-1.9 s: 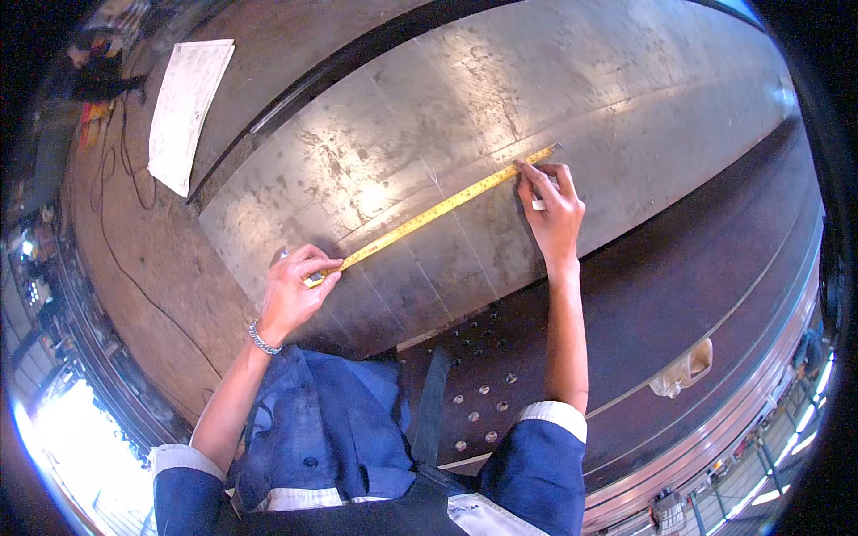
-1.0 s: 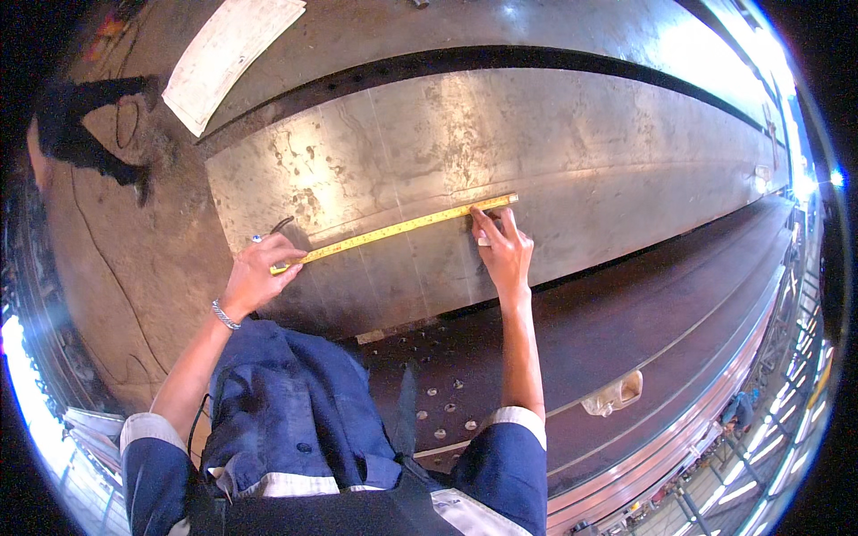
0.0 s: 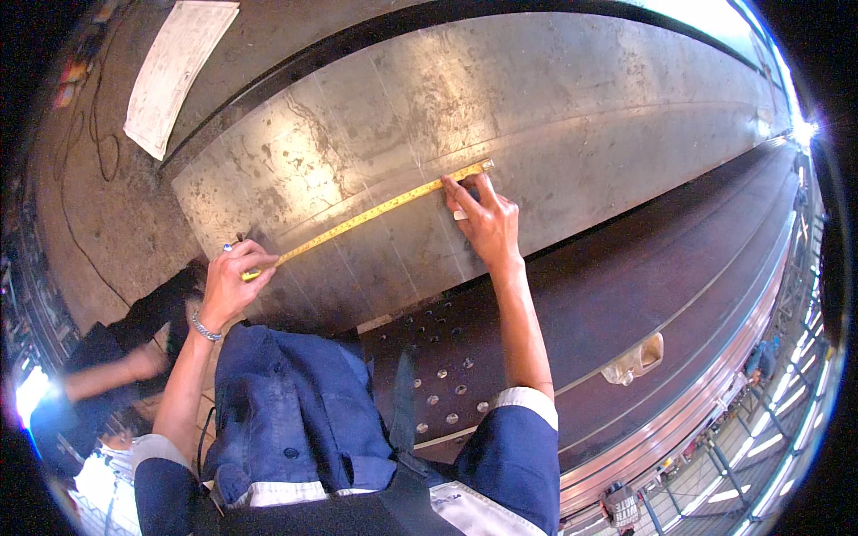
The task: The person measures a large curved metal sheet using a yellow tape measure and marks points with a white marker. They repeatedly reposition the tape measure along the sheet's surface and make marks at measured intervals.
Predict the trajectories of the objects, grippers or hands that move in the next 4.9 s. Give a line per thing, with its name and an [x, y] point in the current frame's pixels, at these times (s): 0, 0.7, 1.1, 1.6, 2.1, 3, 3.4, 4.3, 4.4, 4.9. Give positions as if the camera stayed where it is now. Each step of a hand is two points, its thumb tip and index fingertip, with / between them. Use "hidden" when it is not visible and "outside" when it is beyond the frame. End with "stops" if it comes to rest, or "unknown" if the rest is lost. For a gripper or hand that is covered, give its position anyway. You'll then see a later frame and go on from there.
yellow tape measure: [359, 218] [359, 221] [326, 240] [324, 242] [324, 245] [298, 264] [298, 261] stops
white marker: [461, 214] [468, 213] [433, 237] [427, 234] [424, 233] [405, 253] [392, 247] stops
left hand: [269, 272]/[272, 260] [274, 272]/[277, 260] [244, 288]/[246, 278] [247, 290]/[247, 278] [247, 295]/[247, 282] [232, 309]/[229, 298] [236, 306]/[237, 294] stops
right hand: [455, 201]/[446, 179] [463, 206]/[451, 176] [426, 219]/[414, 198] [419, 222]/[407, 200] [418, 224]/[404, 200] [395, 236]/[382, 220] [390, 244]/[371, 219] [383, 240]/[367, 221] [382, 239]/[369, 221] [381, 232]/[369, 220]

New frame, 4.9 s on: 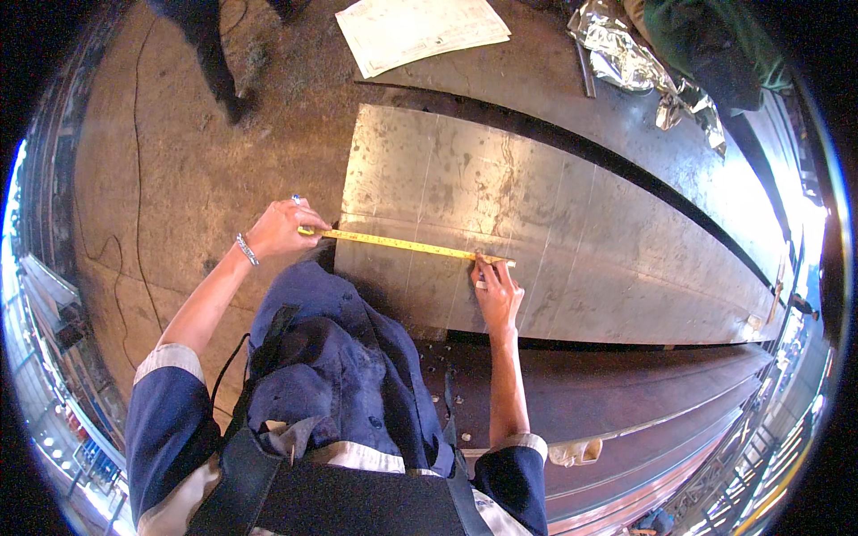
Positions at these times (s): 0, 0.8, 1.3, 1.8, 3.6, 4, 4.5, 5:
yellow tape measure: [399, 244] [362, 245] [363, 245] [362, 244] [364, 249] [364, 244] [363, 244] [342, 237]
white marker: [480, 284] [436, 282] [437, 281] [435, 281] [438, 285] [438, 281] [436, 281] [405, 269]
left hand: [314, 237]/[324, 229] [287, 240]/[294, 231] [288, 243]/[295, 232] [286, 241]/[293, 232] [291, 245]/[297, 235] [290, 243]/[299, 231] [289, 241]/[296, 231] [284, 239]/[291, 226]
right hand: [480, 269]/[480, 256] [435, 267]/[435, 257] [434, 268]/[435, 254] [432, 269]/[434, 255] [435, 271]/[436, 261] [435, 267]/[436, 258] [433, 268]/[435, 256] [402, 257]/[401, 246]

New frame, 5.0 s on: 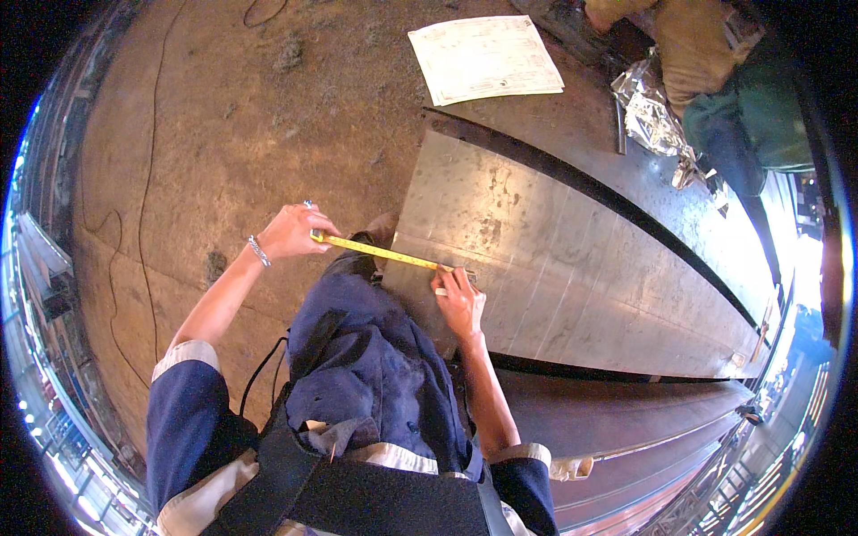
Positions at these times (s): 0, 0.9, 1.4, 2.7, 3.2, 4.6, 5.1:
yellow tape measure: [385, 253] [387, 256] [392, 255] [311, 99] [318, 106] [338, 113] [380, 217]
white printed paper sheets: [484, 59] [484, 59] [484, 59] [484, 59] [491, 65] [517, 114] [520, 113]
left hand: [325, 248]/[333, 236] [332, 248]/[336, 240] [339, 260]/[344, 246] [257, 126]/[260, 117] [266, 128]/[269, 124] [277, 113]/[285, 106] [366, 148]/[384, 148]
right hand: [439, 279]/[440, 269] [434, 281]/[436, 270] [441, 273]/[446, 262] [461, 128]/[465, 145] [457, 112]/[466, 136] [464, 134]/[452, 154] [400, 303]/[392, 303]

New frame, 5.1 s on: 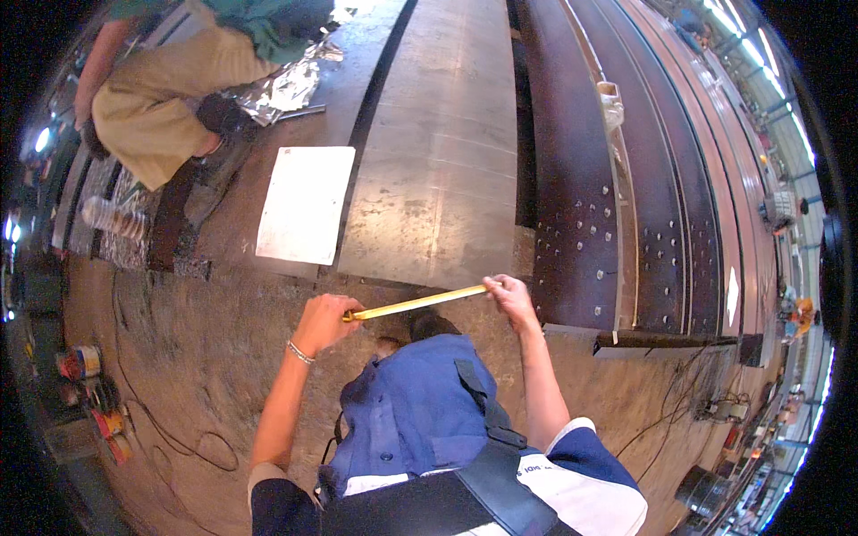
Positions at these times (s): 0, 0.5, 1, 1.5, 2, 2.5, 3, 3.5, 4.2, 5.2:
yellow tape measure: [413, 304] [410, 281] [415, 235] [404, 244] [414, 272] stops
white marker: hidden [515, 286] [504, 295] [516, 294] [526, 296] [527, 294] [526, 296] hidden hidden [444, 261]
left hand: [356, 323]/[355, 309] [330, 282]/[330, 272] [321, 248]/[321, 240] [312, 248]/[313, 240] [330, 262]/[331, 255] stops
right hand: [483, 279]/[485, 286] [499, 277]/[507, 283] [487, 287]/[505, 293] [503, 281]/[512, 293] [514, 283]/[514, 289] [517, 283]/[517, 289] [517, 287]/[519, 292] [517, 286]/[519, 292] [520, 283]/[521, 291] [447, 251]/[446, 260]

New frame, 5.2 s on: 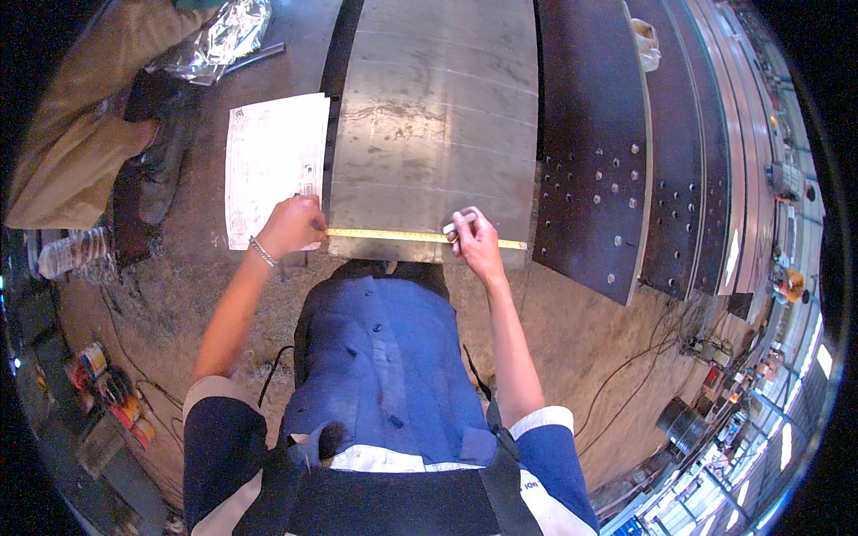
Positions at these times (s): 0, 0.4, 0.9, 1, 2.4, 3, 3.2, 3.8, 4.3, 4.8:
white marker: [452, 226] [446, 223] [442, 228] [442, 228] [456, 213] [444, 225] [444, 225] [443, 223] [444, 222] [492, 198]
right hand: [455, 215]/[454, 224] [449, 213]/[450, 219] [438, 214]/[447, 221] [437, 215]/[445, 221] [455, 205]/[457, 209] [439, 218]/[444, 221] [439, 217]/[445, 221] [437, 216]/[445, 219] [437, 217]/[445, 219] [491, 191]/[492, 194]

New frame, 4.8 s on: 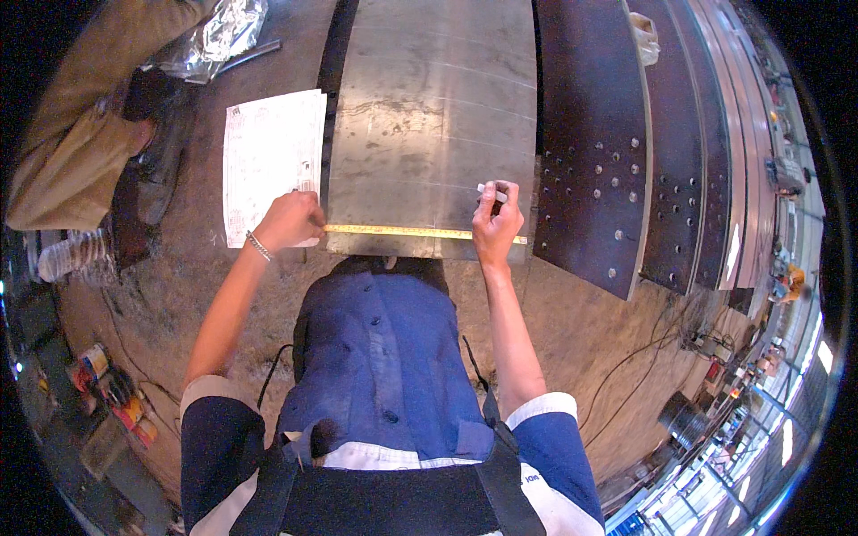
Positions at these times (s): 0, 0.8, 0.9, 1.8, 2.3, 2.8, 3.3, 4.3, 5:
yellow tape measure: [417, 232] [416, 233] [420, 234] [435, 193] [445, 68] [438, 55] [436, 53] [427, 56] [426, 53]
white marker: [492, 192] [531, 237] [538, 245] [558, 205] [558, 101] [550, 85] [549, 82] [518, 51] [517, 55]
left hand: [318, 234]/[315, 227] [315, 237]/[313, 230] [317, 239]/[315, 231] [332, 192]/[329, 184] [346, 59]/[343, 52] [343, 50]/[339, 45] [341, 49]/[337, 45] [343, 59]/[341, 55] [347, 60]/[344, 56]
right hand: [491, 185]/[492, 188] [527, 226]/[533, 227] [533, 234]/[537, 235] [557, 200]/[552, 200] [551, 95]/[550, 96] [539, 75]/[544, 79] [539, 73]/[544, 76] [531, 51]/[521, 50] [525, 51]/[521, 53]

